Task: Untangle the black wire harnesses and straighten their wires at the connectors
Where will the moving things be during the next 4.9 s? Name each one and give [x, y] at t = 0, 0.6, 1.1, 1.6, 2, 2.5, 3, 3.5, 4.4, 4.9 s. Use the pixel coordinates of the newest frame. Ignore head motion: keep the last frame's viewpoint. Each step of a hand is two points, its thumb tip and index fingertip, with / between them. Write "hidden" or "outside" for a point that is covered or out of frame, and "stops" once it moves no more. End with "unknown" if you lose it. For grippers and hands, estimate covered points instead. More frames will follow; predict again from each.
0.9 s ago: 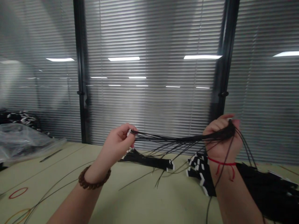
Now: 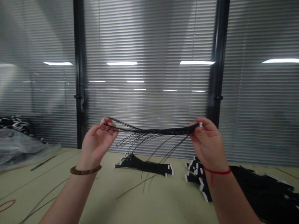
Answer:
black wire harness with white connectors: [154, 132] [167, 172] [161, 144] [191, 137] [189, 140] [178, 136] [182, 145] [168, 138] [161, 142] [165, 139]
left hand: [108, 125]/[109, 124] [173, 179]/[173, 168] [156, 161]/[157, 161] [152, 167]/[155, 143] [143, 152]/[155, 146] [126, 137]/[131, 136] [136, 146]/[136, 144] [124, 135]/[126, 135] [129, 137]/[128, 140] [139, 148]/[136, 153]
right hand: [197, 127]/[197, 120] [161, 145]/[160, 133] [179, 128]/[177, 132] [230, 124]/[221, 122] [231, 124]/[220, 125] [215, 119]/[205, 123] [201, 121]/[202, 120] [188, 126]/[187, 124] [169, 140]/[168, 137] [174, 128]/[172, 132]

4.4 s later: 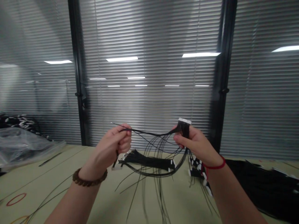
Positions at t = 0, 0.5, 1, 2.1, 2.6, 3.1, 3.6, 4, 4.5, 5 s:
black wire harness with white connectors: [164, 137] [168, 134] [164, 138] [168, 138] [172, 137] [169, 136] [172, 135] [171, 136] [171, 140] [166, 143]
left hand: [130, 133]/[129, 136] [142, 144]/[138, 149] [150, 150]/[149, 147] [154, 147]/[147, 155] [145, 137]/[144, 149] [152, 151]/[156, 135] [151, 143]/[151, 122] [139, 133]/[144, 129] [158, 151]/[159, 160] [155, 146]/[157, 153]
right hand: [172, 135]/[171, 132] [178, 123]/[175, 127] [165, 135]/[167, 143] [157, 148]/[157, 143] [158, 140]/[156, 140] [160, 138]/[157, 137] [163, 130]/[162, 132] [169, 128]/[166, 129] [159, 142]/[154, 141] [157, 146]/[152, 142]

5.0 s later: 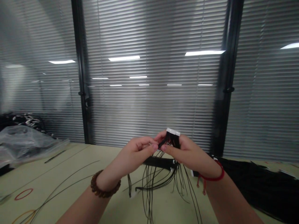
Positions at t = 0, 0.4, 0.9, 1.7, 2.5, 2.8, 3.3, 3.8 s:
black wire harness with white connectors: [169, 142] [165, 142] [176, 138] [171, 140] [168, 141] [167, 141] [147, 156] [145, 160]
left hand: [158, 145]/[160, 152] [155, 144]/[155, 151] [147, 141]/[147, 153] [162, 150]/[159, 159] [143, 136]/[145, 141] [157, 151]/[153, 147] [154, 138]/[153, 142] [154, 142]/[151, 145]
right hand: [160, 145]/[155, 141] [158, 141]/[158, 144] [169, 128]/[172, 137] [164, 135]/[159, 139] [164, 133]/[162, 137] [165, 134]/[160, 137] [147, 148]/[150, 165] unknown

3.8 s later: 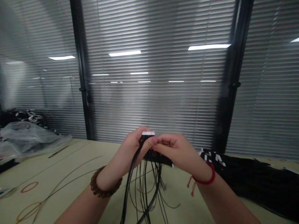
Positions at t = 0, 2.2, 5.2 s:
black wire harness with white connectors: [148, 156] [121, 134] outside

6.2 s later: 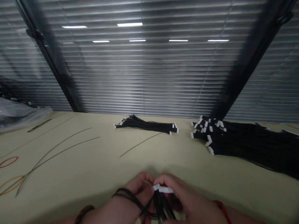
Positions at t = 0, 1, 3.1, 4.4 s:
black wire harness with white connectors: [156, 200] [160, 202] [158, 212] [151, 187]
left hand: [159, 189]/[158, 193] [163, 189]/[164, 194] [159, 190]/[162, 189] [151, 174]/[152, 165]

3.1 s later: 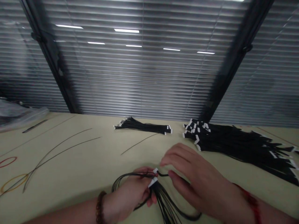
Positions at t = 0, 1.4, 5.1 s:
black wire harness with white connectors: [158, 192] [151, 177] [155, 185]
left hand: [158, 178]/[160, 178] [151, 166]/[151, 160] [158, 173]/[156, 170]
right hand: [170, 181]/[158, 180] [173, 186]/[173, 197] [168, 196]/[165, 199]

